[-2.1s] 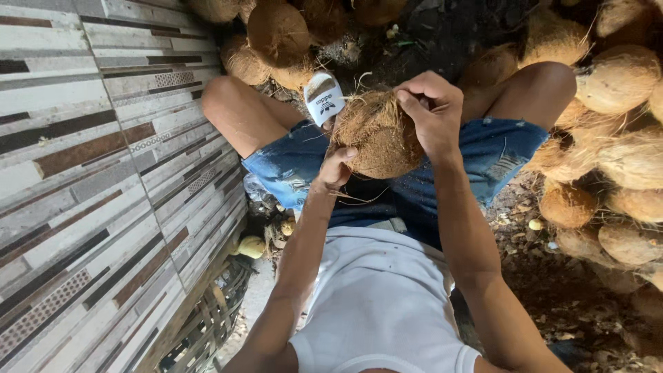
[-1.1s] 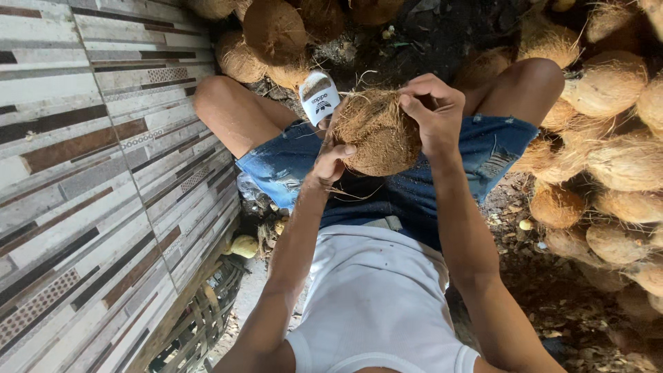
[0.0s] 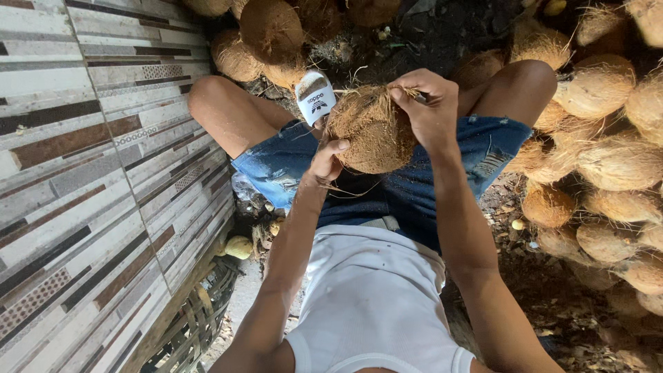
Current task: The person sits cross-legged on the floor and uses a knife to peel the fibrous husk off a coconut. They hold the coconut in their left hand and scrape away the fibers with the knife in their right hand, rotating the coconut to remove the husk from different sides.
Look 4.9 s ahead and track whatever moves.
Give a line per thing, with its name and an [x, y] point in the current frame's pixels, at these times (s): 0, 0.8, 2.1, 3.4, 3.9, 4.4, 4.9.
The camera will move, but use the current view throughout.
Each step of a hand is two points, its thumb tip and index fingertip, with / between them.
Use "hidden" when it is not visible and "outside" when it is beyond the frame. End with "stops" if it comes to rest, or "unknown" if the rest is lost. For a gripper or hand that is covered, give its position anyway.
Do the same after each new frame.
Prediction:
brown fibrous coconut: [370, 130] [363, 119] [371, 120] [366, 120] [361, 117] stops
tuft of husk fibers: hidden hidden hidden hidden [401, 81] [400, 81] [422, 59]
left hand: [347, 148]/[336, 109] [343, 136]/[328, 103] [358, 143]/[338, 98] [354, 141]/[331, 98] [350, 141]/[327, 96] [350, 141]/[327, 101] [341, 137]/[323, 99]
right hand: [390, 92]/[389, 95] [390, 94]/[392, 88] [413, 84]/[408, 92] [397, 87]/[394, 87] [385, 91]/[390, 70] [391, 80]/[389, 85] [423, 55]/[423, 60]

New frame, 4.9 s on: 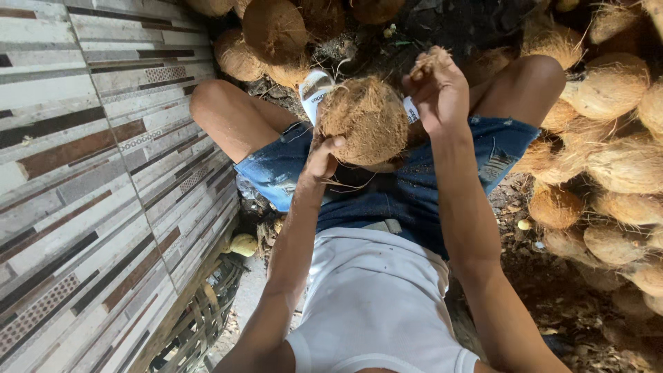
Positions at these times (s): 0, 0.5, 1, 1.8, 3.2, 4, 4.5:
brown fibrous coconut: [364, 121] [357, 118] [362, 112] [353, 108] [378, 136] [383, 124] [376, 131]
tuft of husk fibers: [428, 64] outside outside hidden hidden hidden hidden
left hand: [345, 142]/[327, 102] [340, 139]/[320, 98] [346, 135]/[326, 97] [335, 135]/[318, 92] [344, 135]/[365, 112] [352, 133]/[366, 112] [341, 130]/[359, 109]
right hand: [429, 60]/[429, 65] outside outside outside [405, 105]/[394, 93] [429, 96]/[422, 98] [410, 109]/[409, 105]

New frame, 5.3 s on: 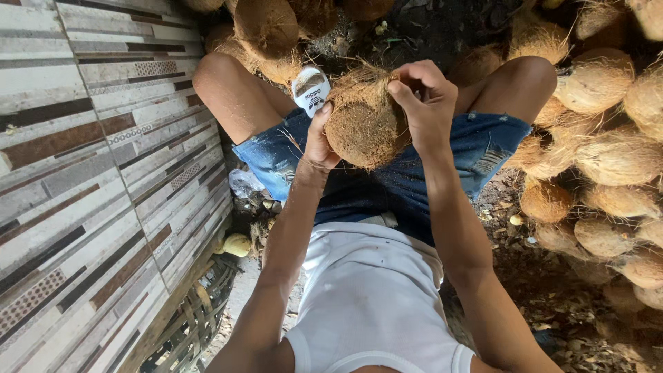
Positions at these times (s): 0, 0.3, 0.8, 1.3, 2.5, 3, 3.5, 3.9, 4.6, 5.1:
left hand: [330, 115]/[348, 98] [332, 114]/[346, 95] [326, 114]/[337, 95] [334, 113]/[343, 94] [336, 119]/[336, 101] [339, 121]/[339, 99] [337, 118]/[343, 99] [337, 118]/[341, 100] [335, 117]/[340, 93] [342, 114]/[340, 83]
right hand: [394, 86]/[395, 81] [409, 78]/[410, 80] [412, 72]/[403, 62] [401, 75]/[401, 81] [398, 92]/[398, 92] [431, 78]/[429, 91] [397, 97]/[400, 80] [399, 88]/[398, 94] [419, 84]/[421, 78] [398, 83]/[404, 90]

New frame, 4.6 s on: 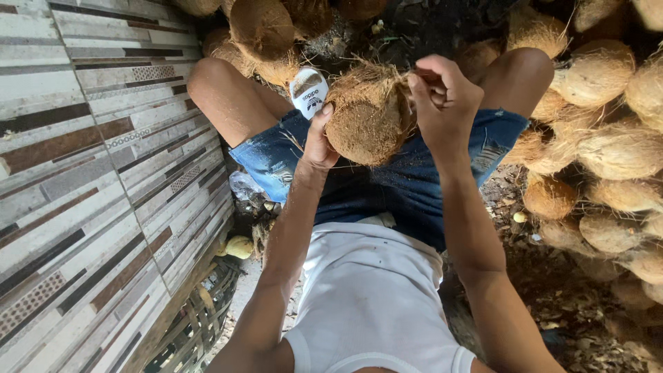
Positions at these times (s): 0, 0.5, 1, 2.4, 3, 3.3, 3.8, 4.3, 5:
left hand: [331, 116]/[336, 92] [337, 113]/[335, 82] [336, 121]/[343, 98] [350, 137]/[329, 90] [345, 136]/[324, 95] [345, 133]/[323, 99] [349, 133]/[333, 97] [350, 132]/[336, 100] [344, 130]/[324, 89]
right hand: [412, 79]/[413, 74] [390, 78]/[397, 86] [411, 81]/[406, 71] [409, 81]/[406, 88] [411, 75]/[404, 75] [389, 89]/[392, 80] [409, 84]/[406, 91] [412, 80]/[407, 87] [401, 91]/[399, 80]

